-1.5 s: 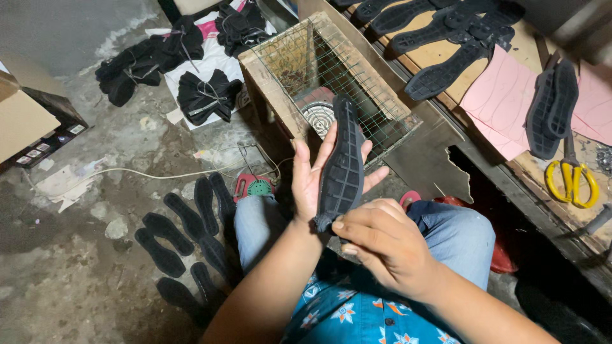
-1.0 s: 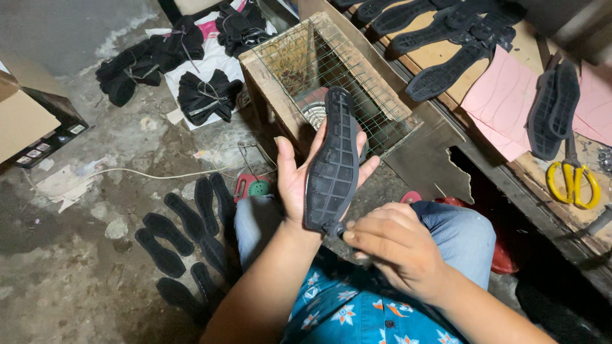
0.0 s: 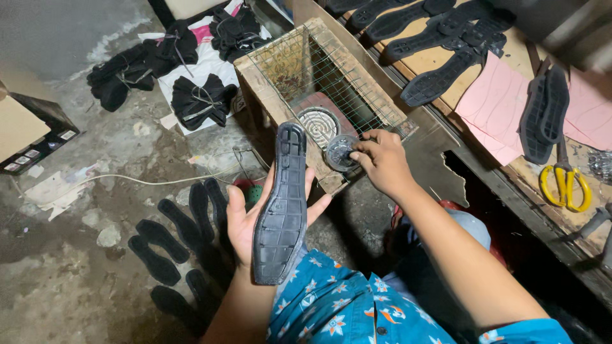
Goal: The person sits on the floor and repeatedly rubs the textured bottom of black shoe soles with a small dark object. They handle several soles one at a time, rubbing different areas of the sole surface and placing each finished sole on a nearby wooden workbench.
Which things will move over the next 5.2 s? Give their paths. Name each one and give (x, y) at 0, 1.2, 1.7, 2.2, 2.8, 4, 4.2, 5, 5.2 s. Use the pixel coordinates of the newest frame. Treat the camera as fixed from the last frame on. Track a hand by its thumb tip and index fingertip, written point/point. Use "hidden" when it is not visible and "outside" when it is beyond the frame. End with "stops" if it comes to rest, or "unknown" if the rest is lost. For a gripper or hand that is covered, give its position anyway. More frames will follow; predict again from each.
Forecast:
black shoe sole: (284, 205) (306, 214) (316, 191) (322, 176) (332, 183) (325, 224) (327, 228) (328, 236) (323, 234)
small dark applicator: (348, 153) (352, 167) (329, 226) (331, 237) (320, 246) (350, 215) (386, 166) (377, 174) (393, 165)
left hand: (226, 187)/(289, 153) (259, 189)/(324, 165) (256, 167)/(328, 143) (268, 152)/(331, 124) (289, 154)/(336, 131) (282, 194)/(350, 173) (287, 203)/(351, 181) (298, 219)/(352, 191) (294, 217)/(347, 188)
right hand: (355, 156)/(356, 147) (368, 181)/(363, 166) (346, 245)/(343, 228) (346, 262)/(341, 242) (339, 272)/(333, 251) (377, 218)/(373, 202) (399, 191)/(396, 176) (395, 184)/(395, 168) (405, 176)/(404, 161)

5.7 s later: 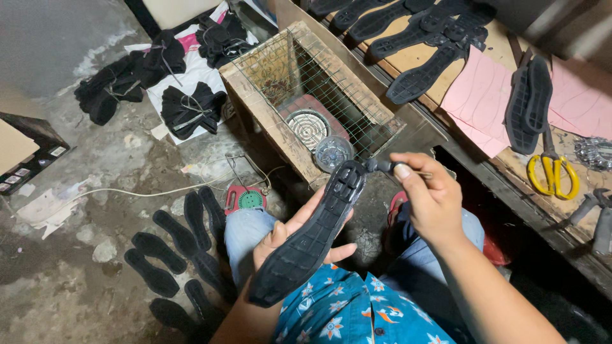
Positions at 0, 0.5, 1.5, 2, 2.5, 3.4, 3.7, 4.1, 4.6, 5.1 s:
black shoe sole: (309, 236) (311, 233) (313, 215) (321, 188) (326, 174) (333, 167) (344, 175) (349, 185) (342, 184) (338, 201)
small dark applicator: (382, 166) (387, 167) (350, 233) (363, 201) (350, 236) (340, 240) (327, 229) (347, 197) (337, 235) (348, 224)
left hand: (273, 220)/(333, 190) (268, 219)/(334, 188) (261, 190)/(329, 165) (271, 167)/(329, 141) (269, 157)/(327, 127) (286, 145)/(330, 118) (302, 154)/(343, 131) (308, 167)/(358, 146) (286, 163)/(349, 139) (277, 177)/(350, 158)
right hand: (402, 174)/(396, 162) (411, 176)/(401, 163) (376, 233)/(363, 221) (385, 220)/(376, 202) (375, 250)/(365, 230) (361, 257)/(353, 237) (353, 248)/(346, 226) (365, 215)/(359, 195) (358, 252)/(354, 234) (374, 227)/(367, 212)

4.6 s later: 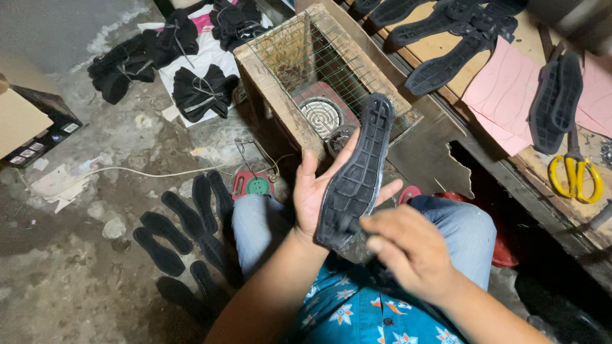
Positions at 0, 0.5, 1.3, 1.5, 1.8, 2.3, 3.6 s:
black shoe sole: (358, 173) (353, 190) (353, 194) (356, 195) (350, 207) (339, 223) (335, 229)
small dark applicator: (350, 225) (362, 214) (348, 208) (332, 231) (395, 163) (358, 200) (391, 167)
left hand: (302, 148)/(368, 127) (292, 162)/(368, 147) (301, 169)/(368, 155) (302, 173)/(367, 158) (287, 180)/(365, 169) (286, 180)/(362, 166) (291, 199)/(359, 181)
right hand: (371, 243)/(368, 224) (389, 219)/(382, 203) (363, 225)/(360, 207) (351, 248)/(349, 228) (415, 183)/(412, 163) (377, 233)/(368, 208) (403, 182)/(404, 166)

